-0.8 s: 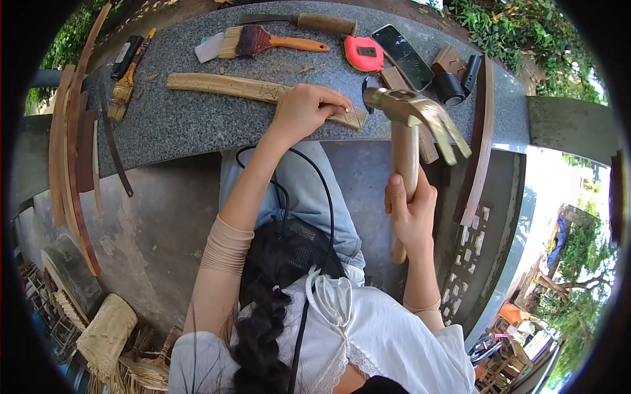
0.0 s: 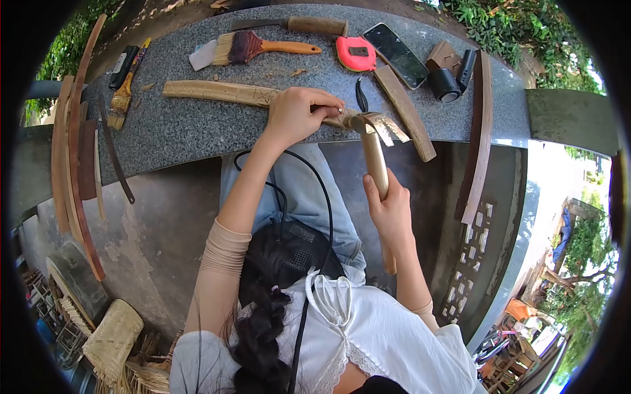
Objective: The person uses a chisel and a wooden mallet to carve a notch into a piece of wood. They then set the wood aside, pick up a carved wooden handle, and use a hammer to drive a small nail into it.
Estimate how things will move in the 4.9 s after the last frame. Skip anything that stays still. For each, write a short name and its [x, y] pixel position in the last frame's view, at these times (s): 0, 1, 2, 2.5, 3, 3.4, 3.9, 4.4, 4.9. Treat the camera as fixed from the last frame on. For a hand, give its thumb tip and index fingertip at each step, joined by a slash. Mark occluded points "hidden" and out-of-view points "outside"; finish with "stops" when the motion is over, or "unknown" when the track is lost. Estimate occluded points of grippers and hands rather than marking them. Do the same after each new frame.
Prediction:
claw hammer with wooden handle: [376, 163] [393, 150] [388, 151] [393, 153] [384, 164] [379, 164] [397, 146] [379, 155] [405, 145]
right hand: [367, 177]/[373, 183] [374, 169]/[381, 179] [372, 173]/[379, 176] [378, 174]/[382, 177] [377, 177]/[381, 187] [372, 177]/[373, 184] [381, 167]/[385, 175] [372, 171]/[381, 177] [383, 169]/[387, 173]

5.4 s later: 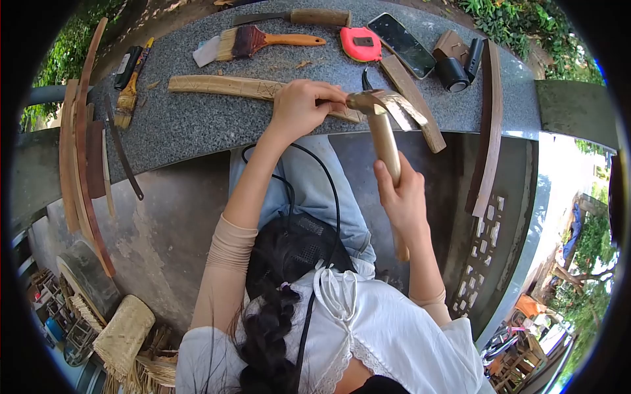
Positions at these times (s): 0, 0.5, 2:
claw hammer with wooden handle: [385, 146] [389, 154] [399, 149]

